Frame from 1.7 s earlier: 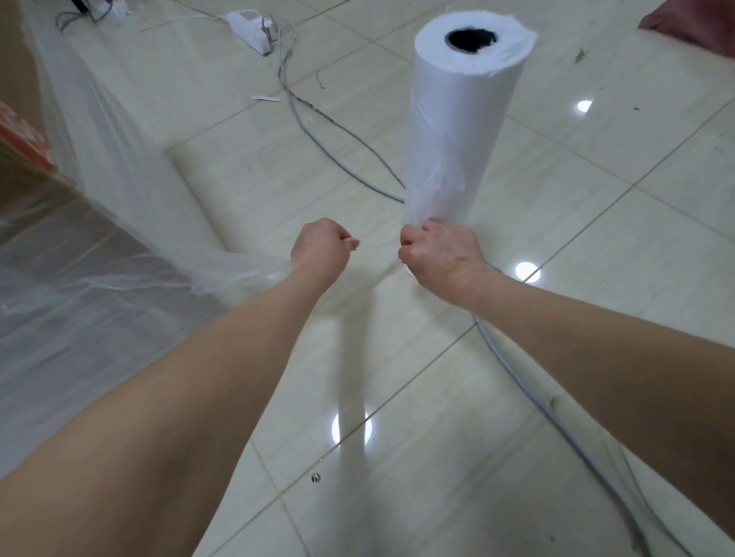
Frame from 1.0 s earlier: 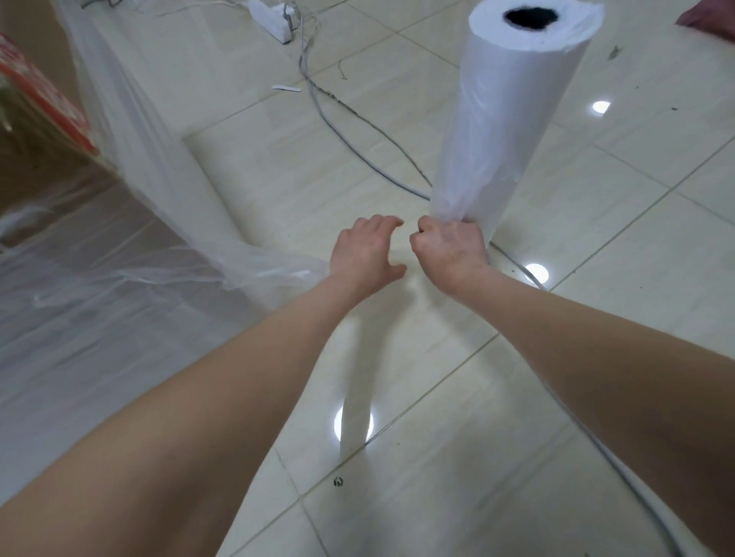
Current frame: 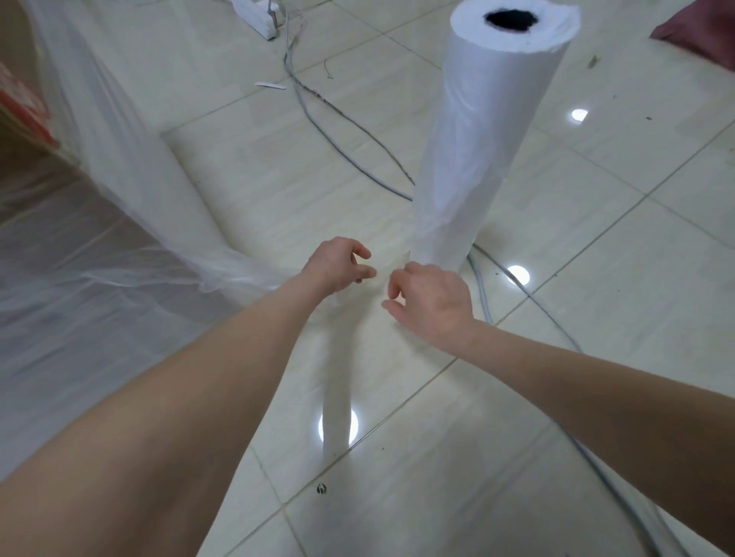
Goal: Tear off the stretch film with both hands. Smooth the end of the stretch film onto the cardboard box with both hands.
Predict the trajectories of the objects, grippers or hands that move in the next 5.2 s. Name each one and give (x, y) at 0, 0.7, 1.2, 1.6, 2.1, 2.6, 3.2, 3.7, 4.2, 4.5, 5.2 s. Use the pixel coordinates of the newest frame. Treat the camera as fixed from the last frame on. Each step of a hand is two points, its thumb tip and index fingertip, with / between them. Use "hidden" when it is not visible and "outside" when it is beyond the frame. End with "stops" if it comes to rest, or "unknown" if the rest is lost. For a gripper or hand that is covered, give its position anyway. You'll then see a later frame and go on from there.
white roll of stretch film: (473, 138) (473, 138) (473, 138) (473, 138) (473, 138) (473, 138) (473, 138) (481, 155) (577, 98) (683, 110) outside
clear stretch film end: (287, 281) (289, 279) (320, 277) (314, 272) (317, 281) (272, 281) (267, 276) stops
left hand: (373, 270)/(370, 261) (360, 261)/(365, 263) (396, 261)/(397, 264) (369, 247)/(373, 252) (389, 270)/(390, 273) (342, 234)/(348, 236) (429, 248)/(384, 216) (437, 119)/(437, 157) (503, 55)/(517, 97) (602, 64)/(598, 106) (640, 105)/(634, 110)
right hand: (384, 291)/(391, 287) (417, 259)/(408, 255) (411, 257)/(406, 262) (422, 263)/(409, 268) (421, 261)/(416, 262) (426, 269)/(413, 268) (443, 273)/(453, 259) (444, 190)/(492, 145) (507, 142)/(556, 104) (589, 147)/(641, 118) (607, 156)/(673, 149)

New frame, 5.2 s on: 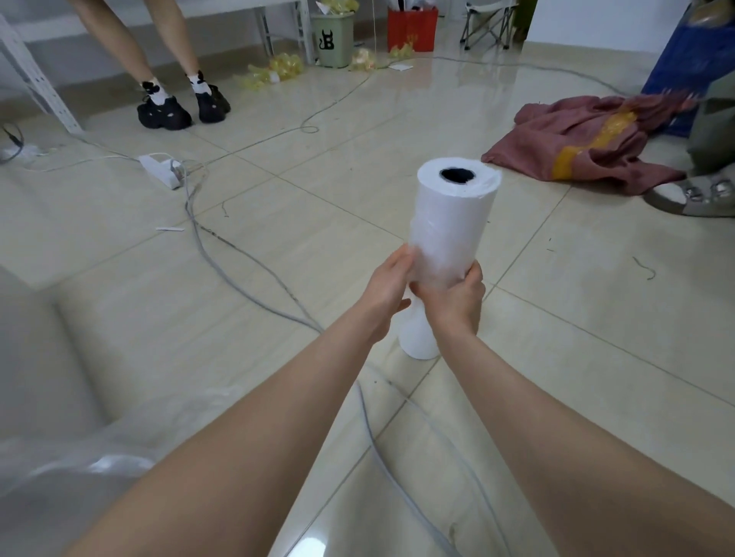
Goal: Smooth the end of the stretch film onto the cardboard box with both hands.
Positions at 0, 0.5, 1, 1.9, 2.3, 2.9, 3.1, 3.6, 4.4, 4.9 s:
white roll of stretch film: (442, 255) (401, 277) (401, 277) hidden hidden hidden hidden hidden hidden hidden
clear stretch film end: (161, 431) (161, 431) (161, 431) (161, 431) (161, 431) (152, 500) (148, 489) (93, 392) (47, 351) (13, 356)
left hand: (412, 248)/(420, 246) (197, 336)/(203, 316) (78, 365)/(93, 337) (133, 338)/(136, 332) (83, 379)/(80, 371) (35, 410)/(47, 398) (115, 408)/(87, 393) (49, 343)/(54, 352) (57, 328)/(5, 314) outside
right hand: (414, 280)/(467, 266) (218, 337)/(239, 307) (130, 353)/(150, 323) (171, 318)/(168, 303) (132, 350)/(130, 340) (70, 382)/(51, 374) (84, 386)/(67, 377) (14, 305)/(24, 332) (59, 270)/(69, 269) (58, 274)/(52, 278)

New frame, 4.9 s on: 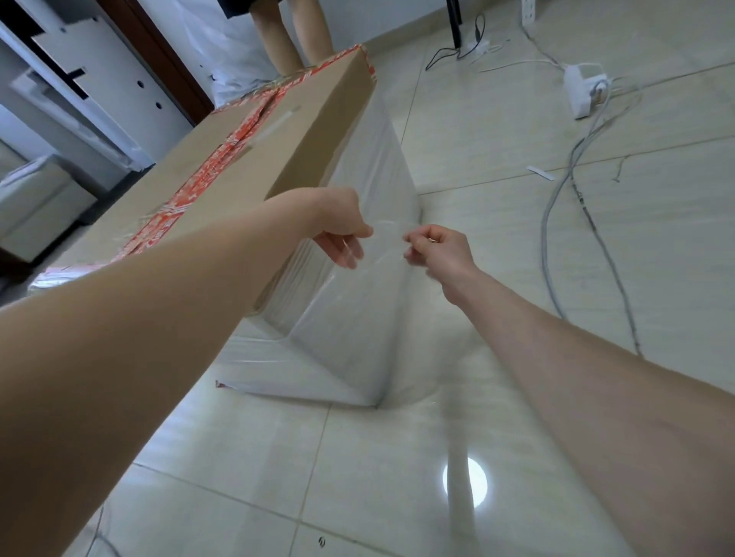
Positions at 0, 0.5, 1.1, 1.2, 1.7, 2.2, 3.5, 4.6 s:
clear stretch film end: (388, 235) (384, 221) (363, 218) (363, 219) (372, 227) (375, 252) (370, 280) (381, 290)
left hand: (369, 230)/(356, 242) (372, 222)/(364, 230) (355, 194)/(347, 203) (351, 188)/(348, 204) (348, 190)/(342, 184) (378, 205)/(387, 193) (351, 254)/(354, 209) (367, 275)/(371, 235)
right hand: (414, 236)/(408, 240) (397, 225)/(394, 231) (376, 216)/(373, 221) (374, 218)/(372, 226) (386, 245)/(387, 252) (388, 243)/(388, 250) (352, 263)/(372, 256) (390, 274)/(411, 273)

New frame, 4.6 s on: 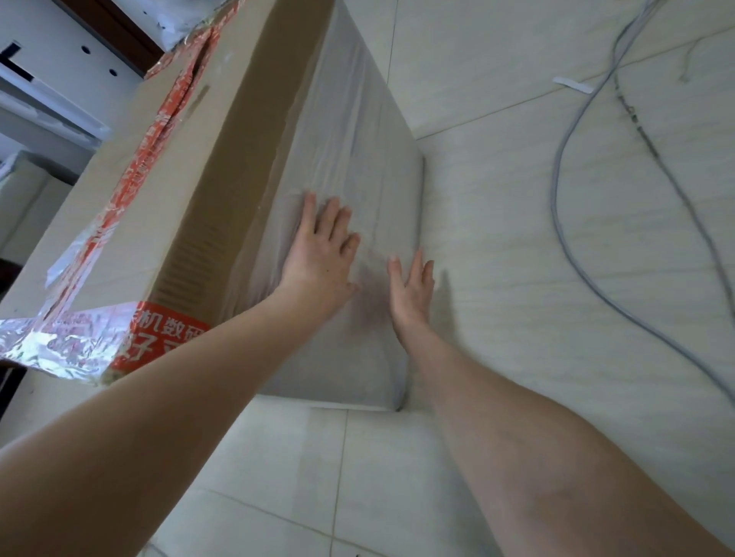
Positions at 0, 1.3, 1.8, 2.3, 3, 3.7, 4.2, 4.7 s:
clear stretch film end: (385, 281) (375, 255) (370, 261) (382, 261) (378, 268) (383, 253) (366, 263) (379, 264)
left hand: (363, 274)/(361, 220) (358, 234)/(345, 168) (352, 248)/(344, 188) (369, 247)/(366, 195) (374, 269)/(373, 217) (378, 237)/(372, 191) (352, 242)/(342, 183) (373, 256)/(369, 204)
right hand: (393, 257)/(420, 249) (385, 225)/(407, 223) (353, 229)/(375, 217) (379, 226)/(405, 217) (385, 240)/(401, 237) (388, 218)/(411, 216) (349, 231)/(370, 216) (382, 232)/(400, 224)

